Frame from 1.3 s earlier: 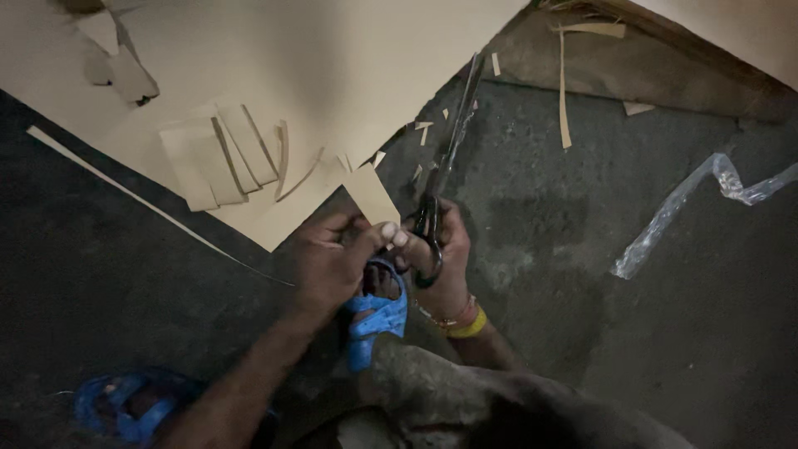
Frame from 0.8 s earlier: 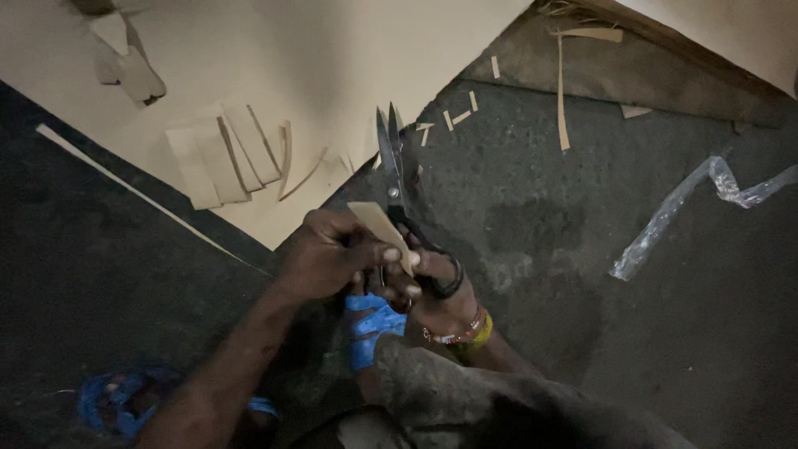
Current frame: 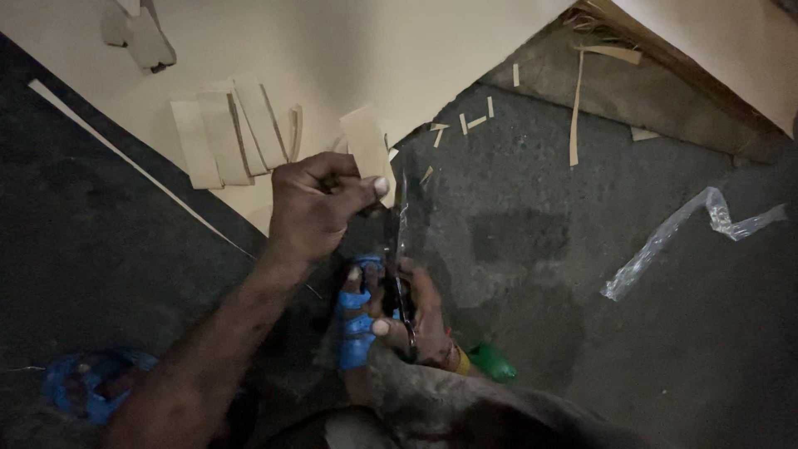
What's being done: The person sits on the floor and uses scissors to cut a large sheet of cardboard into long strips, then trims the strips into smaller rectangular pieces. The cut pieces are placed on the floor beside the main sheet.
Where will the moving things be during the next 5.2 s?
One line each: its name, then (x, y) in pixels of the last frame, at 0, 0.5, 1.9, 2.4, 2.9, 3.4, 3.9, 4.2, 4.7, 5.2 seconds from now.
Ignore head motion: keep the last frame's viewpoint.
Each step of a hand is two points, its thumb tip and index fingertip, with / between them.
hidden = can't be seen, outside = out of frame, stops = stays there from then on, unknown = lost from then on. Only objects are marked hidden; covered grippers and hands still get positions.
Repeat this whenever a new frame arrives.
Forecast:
large black-handled scissors: (394, 243) (396, 243) (476, 164) (485, 163) (496, 162) (477, 163) (493, 173) (491, 176) (484, 172) (455, 191)
small tan cardboard strip: (369, 152) (374, 162) (407, 246) (417, 248) (426, 228) (422, 226) (417, 228) (410, 233) (409, 227) (388, 205)
left hand: (379, 181)/(365, 193) (385, 188)/(364, 204) (392, 268)/(385, 254) (389, 280)/(409, 266) (410, 241)/(404, 235) (409, 237)/(400, 225) (409, 250)/(386, 244) (399, 244)/(375, 240) (402, 238)/(374, 241) (386, 207)/(391, 208)
right hand: (375, 324)/(381, 265) (369, 316)/(381, 271) (427, 231)/(460, 182) (435, 222)/(463, 180) (450, 222)/(464, 188) (433, 229)/(457, 190) (437, 231)/(468, 192) (429, 239)/(467, 196) (430, 235)/(470, 190) (420, 252)/(444, 215)

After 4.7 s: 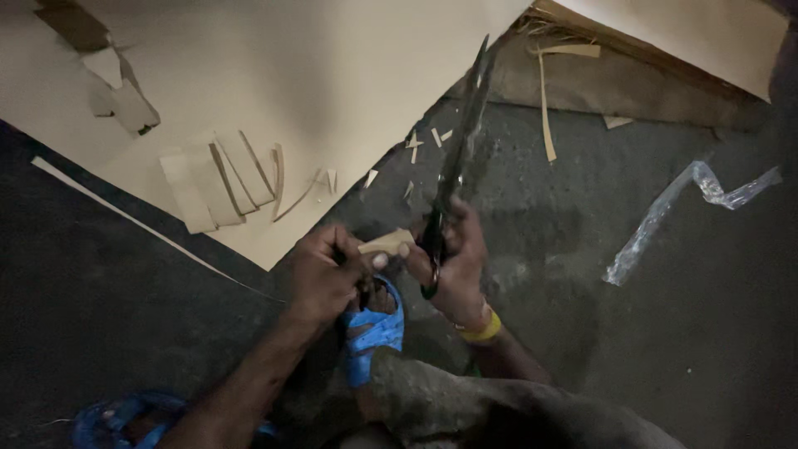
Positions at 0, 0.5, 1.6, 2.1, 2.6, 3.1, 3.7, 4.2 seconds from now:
large black-handled scissors: (449, 181) (429, 201) (394, 265) (389, 265) (456, 184) (521, 180) (444, 184) (442, 184)
small tan cardboard strip: (387, 243) (362, 224) (365, 230) (365, 235) (386, 244) (384, 237) (395, 253) (393, 252)
left hand: (382, 255)/(356, 261) (359, 227)/(367, 227) (369, 232)/(377, 232) (371, 232)/(376, 238) (385, 253)/(394, 233) (358, 235)/(380, 231) (368, 248)/(386, 238) (364, 245)/(387, 241)
right hand: (405, 249)/(439, 200) (402, 266)/(423, 227) (381, 339)/(397, 292) (374, 333)/(385, 294) (410, 251)/(439, 205) (430, 247)/(461, 208) (429, 242)/(420, 222) (424, 246)/(416, 224)

